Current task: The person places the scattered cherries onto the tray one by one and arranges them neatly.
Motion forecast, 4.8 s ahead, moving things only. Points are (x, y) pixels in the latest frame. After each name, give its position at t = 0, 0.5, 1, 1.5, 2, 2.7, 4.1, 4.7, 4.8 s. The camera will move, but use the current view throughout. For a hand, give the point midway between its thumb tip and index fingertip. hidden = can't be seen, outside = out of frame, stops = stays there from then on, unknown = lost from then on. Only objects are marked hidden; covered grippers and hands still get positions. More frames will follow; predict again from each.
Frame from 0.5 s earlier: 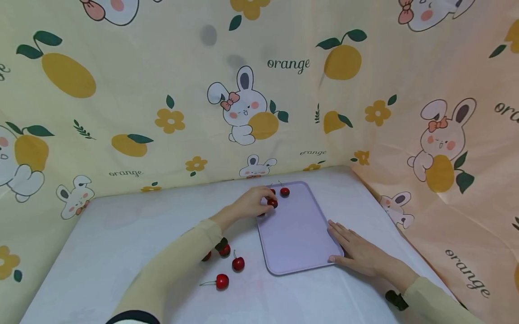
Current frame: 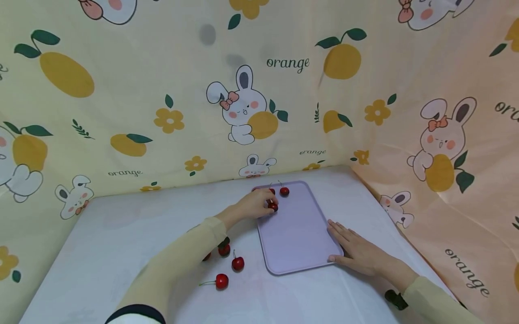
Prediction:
red cherry: (207, 257) (207, 257) (207, 257) (207, 257) (207, 257) (207, 257) (205, 254) (215, 227) (221, 222)
left hand: (280, 208) (280, 209) (280, 205) (266, 195) (231, 211) (210, 251) (212, 255) (223, 229) (229, 224)

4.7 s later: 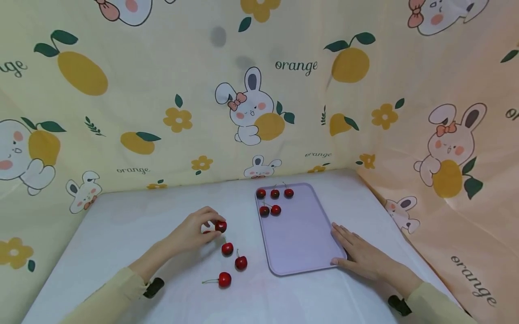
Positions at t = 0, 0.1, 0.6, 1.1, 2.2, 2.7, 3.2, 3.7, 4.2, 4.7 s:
red cherry: (221, 226) (226, 221) (251, 203) (269, 199) (288, 202) (289, 206) stops
left hand: (228, 228) (234, 223) (259, 204) (276, 200) (294, 204) (296, 207) (295, 208) (294, 202) (278, 193) (237, 208)

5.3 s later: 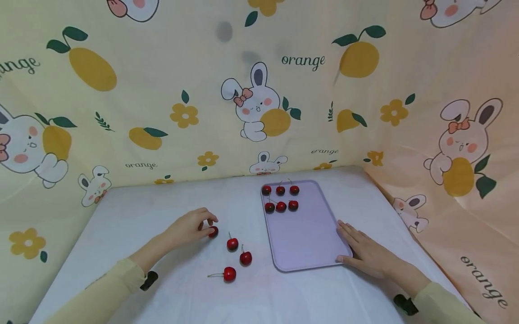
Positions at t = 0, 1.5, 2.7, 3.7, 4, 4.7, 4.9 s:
red cherry: (213, 232) (215, 223) (260, 212) (273, 223) stops
left hand: (220, 227) (223, 226) (268, 214) (280, 227) (281, 227) (280, 224) (276, 216)

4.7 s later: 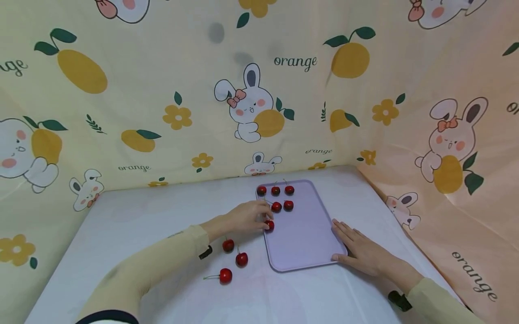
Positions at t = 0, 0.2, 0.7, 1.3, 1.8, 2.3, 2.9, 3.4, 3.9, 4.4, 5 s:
red cherry: (229, 245) (229, 245) (229, 245) (229, 245) (229, 245) (229, 245) (231, 245) (231, 240) (242, 222) (264, 211) (282, 218)
left hand: (275, 224) (271, 216) (243, 212) (224, 231) (230, 242) (234, 246) (237, 247) (238, 243) (248, 225) (270, 214) (287, 221)

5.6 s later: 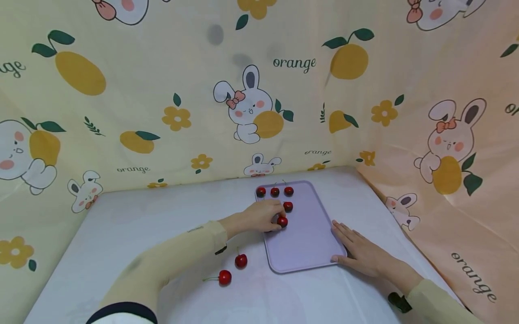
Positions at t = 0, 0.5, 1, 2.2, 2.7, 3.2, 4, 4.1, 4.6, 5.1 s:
red cherry: (241, 261) (241, 261) (241, 261) (241, 261) (241, 261) (242, 261) (244, 262) (244, 262) (244, 258) (251, 240)
left hand: (287, 223) (287, 225) (287, 224) (244, 237) (245, 257) (249, 264) (250, 264) (250, 264) (251, 260) (259, 243)

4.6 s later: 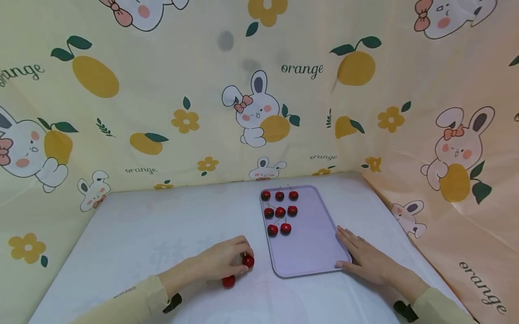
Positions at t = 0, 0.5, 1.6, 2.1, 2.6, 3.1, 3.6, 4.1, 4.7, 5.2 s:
red cherry: (248, 261) (256, 243) (294, 221) (298, 222) (299, 227) stops
left hand: (256, 264) (264, 247) (299, 223) (303, 224) (306, 228) (306, 230) (306, 227) (286, 220) (247, 247) (236, 271)

